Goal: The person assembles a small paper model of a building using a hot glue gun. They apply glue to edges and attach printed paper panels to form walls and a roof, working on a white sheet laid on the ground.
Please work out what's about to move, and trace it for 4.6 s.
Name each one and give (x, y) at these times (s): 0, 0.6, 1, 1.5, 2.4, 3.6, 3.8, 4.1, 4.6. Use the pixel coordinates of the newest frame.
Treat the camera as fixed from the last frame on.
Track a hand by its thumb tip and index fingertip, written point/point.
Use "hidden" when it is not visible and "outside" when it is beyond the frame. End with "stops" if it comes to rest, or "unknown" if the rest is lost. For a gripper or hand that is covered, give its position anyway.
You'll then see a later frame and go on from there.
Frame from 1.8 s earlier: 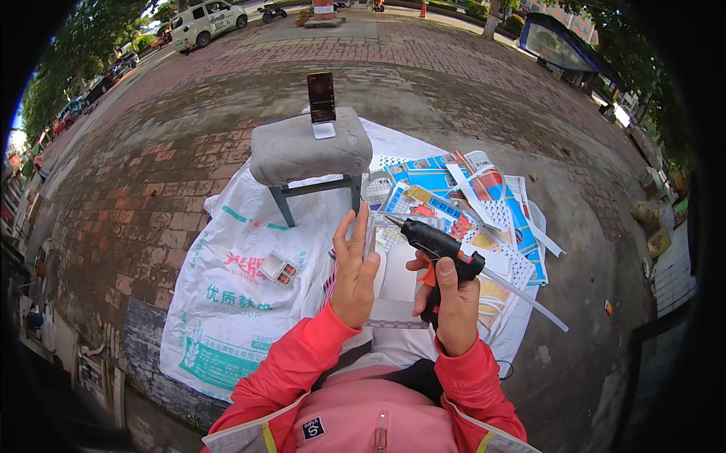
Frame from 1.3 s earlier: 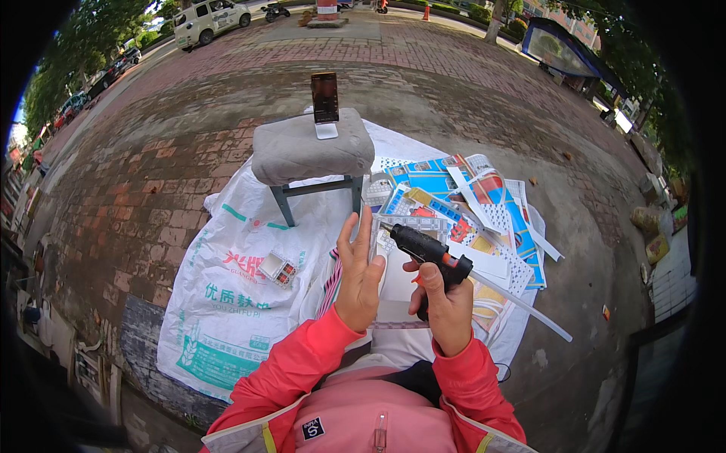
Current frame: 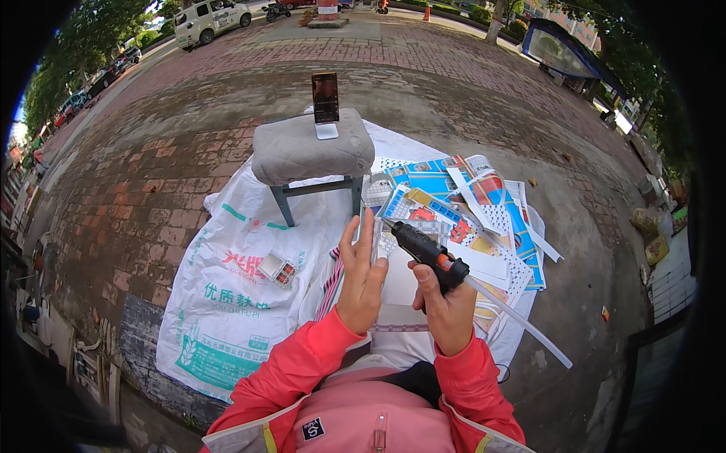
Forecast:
black hot glue gun: (429, 255) (445, 251) (433, 236) (423, 251) (417, 254) (400, 262) (388, 265) stops
left hand: (380, 262)/(366, 215) (379, 260)/(361, 212) (390, 266)/(379, 222) (384, 252)/(384, 234) (381, 252)/(372, 233) (363, 251)/(353, 230) (355, 258)/(349, 233) (355, 255)/(337, 230) (353, 257)/(335, 230)
right hand: (419, 268)/(415, 261) (449, 260)/(423, 250) (456, 238)/(416, 225) (437, 259)/(407, 245) (436, 266)/(403, 248) (417, 267)/(388, 255) (405, 269)/(374, 270) stops

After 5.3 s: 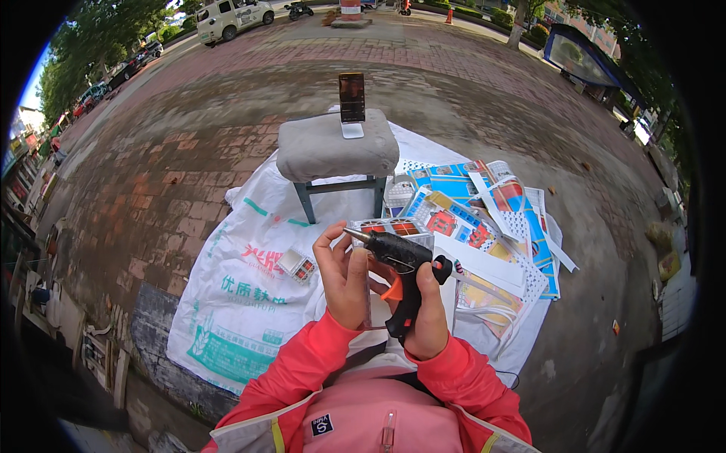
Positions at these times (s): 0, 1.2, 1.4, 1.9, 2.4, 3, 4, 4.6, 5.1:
black hot glue gun: (406, 258) (584, 265) (579, 270) (567, 226) (543, 191) (591, 193) (539, 175) (533, 192) (480, 250)
paper wall strip with red windows: (491, 206) (491, 206) (491, 211) (506, 197) (470, 193) (460, 182) (401, 190) (404, 161) (403, 176)
left hand: (354, 249)/(333, 225) (496, 255)/(500, 254) (500, 256)/(502, 254) (510, 160)/(505, 148) (480, 163)/(462, 130) (408, 210)/(422, 191) (339, 215)/(369, 187) (383, 160)/(400, 154) (383, 161)/(399, 161)
right hand: (427, 264)/(391, 245) (598, 273)/(573, 257) (590, 276)/(568, 265) (578, 232)/(559, 221) (562, 197)/(530, 181) (615, 207)/(581, 172) (555, 176)/(521, 165) (558, 206)/(512, 182) (498, 263)/(454, 243)

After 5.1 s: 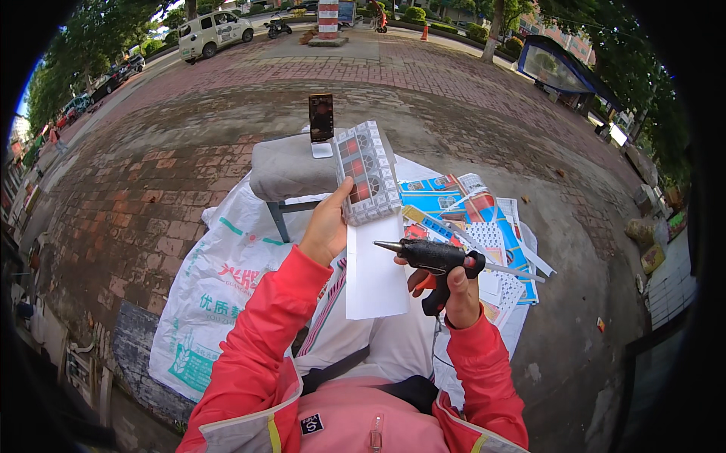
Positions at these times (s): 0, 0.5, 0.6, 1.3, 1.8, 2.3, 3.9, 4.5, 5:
black hot glue gun: (440, 259) (438, 255) (448, 241) (459, 215) (468, 218) (462, 223) (444, 237) (451, 238) (443, 267)
paper wall strip with red windows: (370, 193) (386, 222) (385, 231) (386, 214) (393, 230) (384, 234) (377, 225) (382, 227) (361, 224)
left hand: (347, 179)/(364, 178) (368, 211)/(384, 214) (367, 214)/(378, 219) (369, 221)/(354, 177) (381, 228)/(367, 186) (341, 194)/(375, 195) (374, 247)/(377, 222) (380, 248)/(378, 222) (381, 245)/(370, 210)
right hand: (457, 271)/(416, 254) (456, 265)/(413, 247) (467, 250)/(425, 232) (479, 219)/(440, 214) (491, 226)/(455, 210) (485, 229)/(446, 216) (468, 242)/(428, 230) (475, 243)/(437, 229) (453, 288)/(429, 272)

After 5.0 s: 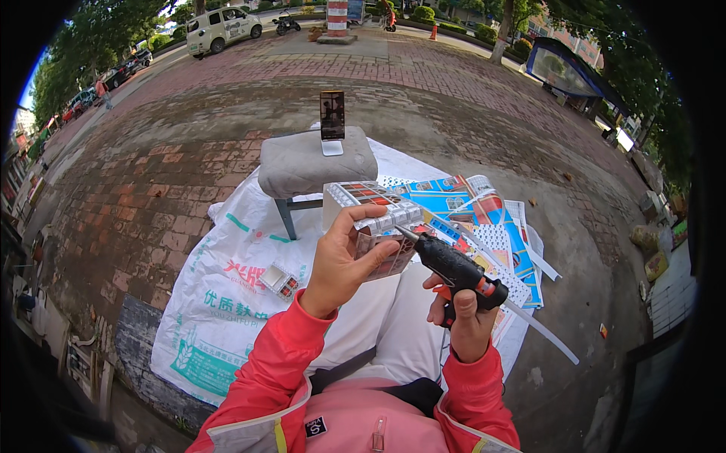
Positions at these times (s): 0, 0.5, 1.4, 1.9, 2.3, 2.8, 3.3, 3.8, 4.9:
black hot glue gun: (456, 271) (431, 275) (448, 265) (459, 257) (468, 258) (474, 230) (486, 234) (490, 238) (458, 262)
paper wall strip with red windows: (372, 224) (369, 221) (368, 221) (367, 221) (375, 237) (390, 247) (399, 251) (404, 248) (386, 238)
left hand: (393, 246)/(383, 211) (390, 250)/(382, 209) (395, 252)/(383, 213) (393, 254)/(381, 214) (378, 250)/(367, 212) (381, 269)/(375, 228) (388, 270)/(386, 242) (392, 267)/(387, 242) (384, 251)/(377, 230)
right hand: (467, 292)/(441, 275) (418, 298)/(423, 285) (436, 282)/(445, 288) (446, 273)/(455, 279) (463, 272)/(462, 265) (507, 246)/(448, 217) (517, 252)/(459, 229) (522, 257)/(464, 231) (488, 271)/(441, 246)

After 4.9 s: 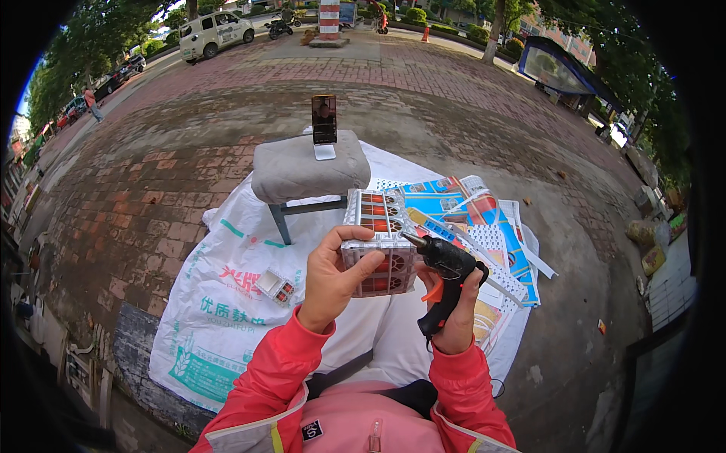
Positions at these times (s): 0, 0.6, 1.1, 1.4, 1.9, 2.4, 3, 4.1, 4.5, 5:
paper wall strip with red windows: (379, 242) (384, 245) (391, 244) (393, 244) (382, 250) (386, 250) (392, 245) (408, 272) (407, 275) (405, 279)
left hand: (377, 255)/(370, 234) (381, 259)/(382, 237) (378, 256)/(380, 230) (380, 254)/(370, 212) (391, 260)/(366, 203) (378, 254)/(351, 204) (393, 260)/(337, 205) (402, 287)/(383, 219) (398, 277)/(386, 222) (387, 263)/(385, 225)
right hand: (483, 273)/(435, 249) (477, 264)/(436, 242) (476, 265)/(438, 241) (472, 267)/(436, 242) (458, 266)/(421, 248) (473, 268)/(440, 245) (463, 268)/(436, 248) (474, 277)/(444, 240) stops

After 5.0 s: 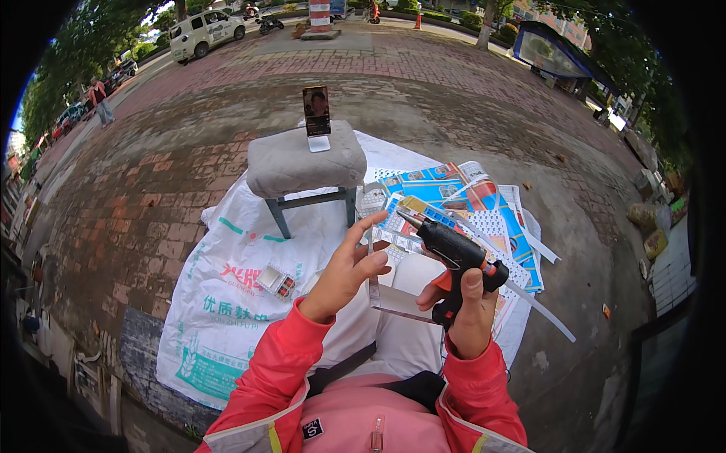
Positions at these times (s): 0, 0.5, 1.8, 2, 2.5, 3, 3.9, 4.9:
black hot glue gun: (459, 254) (439, 257) (435, 248) (432, 251) (429, 245) (431, 250) (436, 245) (453, 225)
paper wall strip with red windows: (404, 270) (398, 260) (396, 259) (395, 264) (396, 263) (400, 258) (396, 257) (386, 244)
left hand: (384, 254)/(381, 214) (384, 257)/(375, 208) (376, 254)/(372, 213) (373, 250)/(379, 226) (380, 257)/(381, 227) (383, 258)/(388, 235) (401, 251)/(405, 239) (353, 260)/(342, 227)
right hand: (471, 270)/(439, 251) (448, 271)/(424, 257) (456, 251)/(418, 236) (449, 258)/(416, 242) (456, 247)/(412, 237) (457, 253)/(416, 239) (460, 251)/(425, 235) (476, 233)/(441, 219)

